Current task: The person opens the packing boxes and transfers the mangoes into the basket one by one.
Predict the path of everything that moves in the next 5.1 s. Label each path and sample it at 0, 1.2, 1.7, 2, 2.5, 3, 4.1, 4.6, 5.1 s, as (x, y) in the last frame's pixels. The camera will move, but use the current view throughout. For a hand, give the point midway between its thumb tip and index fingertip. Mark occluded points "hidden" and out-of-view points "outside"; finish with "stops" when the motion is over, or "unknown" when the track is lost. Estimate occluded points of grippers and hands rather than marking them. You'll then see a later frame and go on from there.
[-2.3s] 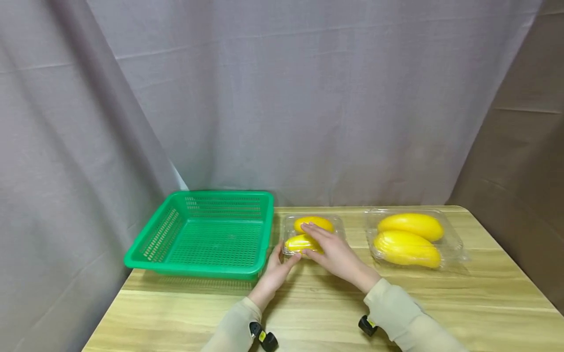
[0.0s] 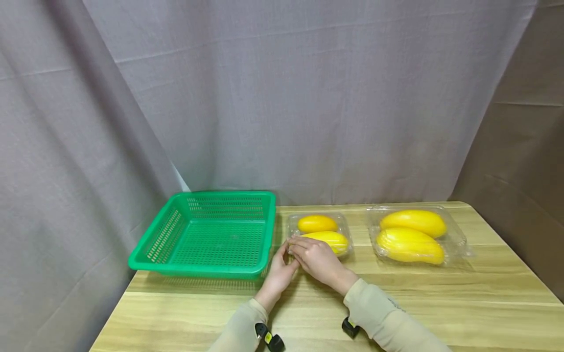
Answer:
right hand: (300, 250) (306, 241) (311, 244) (314, 238) (312, 238) (309, 240) (316, 239) (338, 235) (352, 238)

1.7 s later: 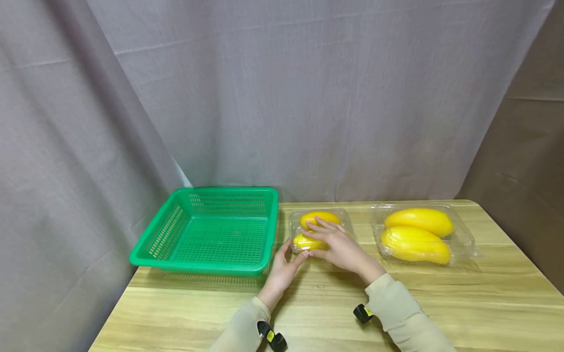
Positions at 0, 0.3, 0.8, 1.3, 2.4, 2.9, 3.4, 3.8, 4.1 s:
right hand: (314, 242) (316, 236) (315, 236) (312, 238) (319, 237) (342, 233) (355, 236) stops

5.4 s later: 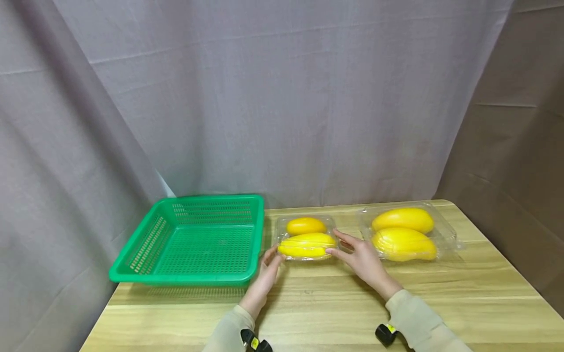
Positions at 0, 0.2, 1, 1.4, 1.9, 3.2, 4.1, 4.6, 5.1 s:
right hand: (340, 239) (339, 236) (340, 232) (339, 221) (340, 206) (341, 185) (344, 192) (345, 216) (346, 229)

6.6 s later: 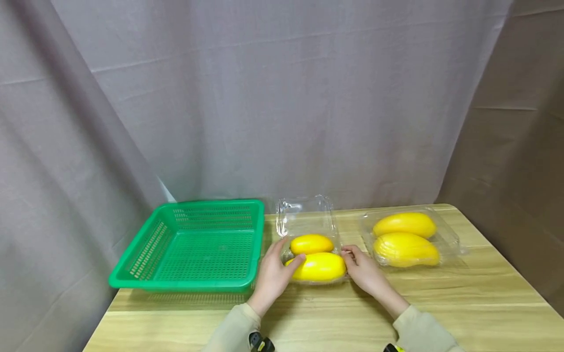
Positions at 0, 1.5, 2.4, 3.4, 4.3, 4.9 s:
left hand: (304, 244) (320, 244) stops

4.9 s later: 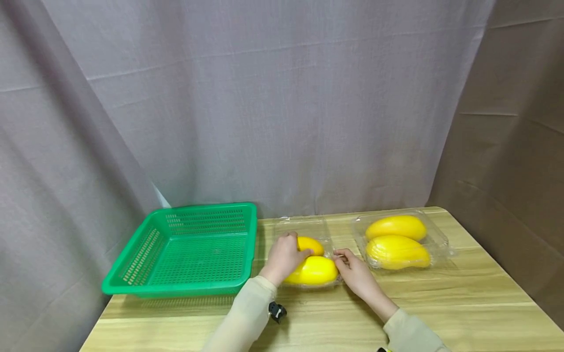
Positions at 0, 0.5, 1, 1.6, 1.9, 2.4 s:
small orange-yellow mango: (305, 246) (304, 247) (303, 244) (300, 243) (300, 233) (293, 213)
left hand: (315, 246) (316, 242) (317, 239) (316, 240) (314, 229) (302, 208)

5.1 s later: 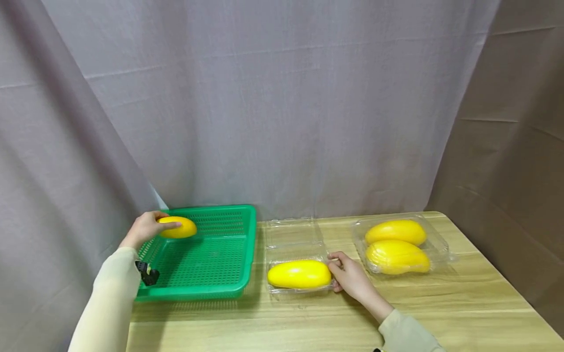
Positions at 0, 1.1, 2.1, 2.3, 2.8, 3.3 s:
small orange-yellow mango: (177, 227) (175, 242) (166, 247) (165, 248) (183, 252) (183, 252)
left hand: (187, 222) (178, 238) unknown

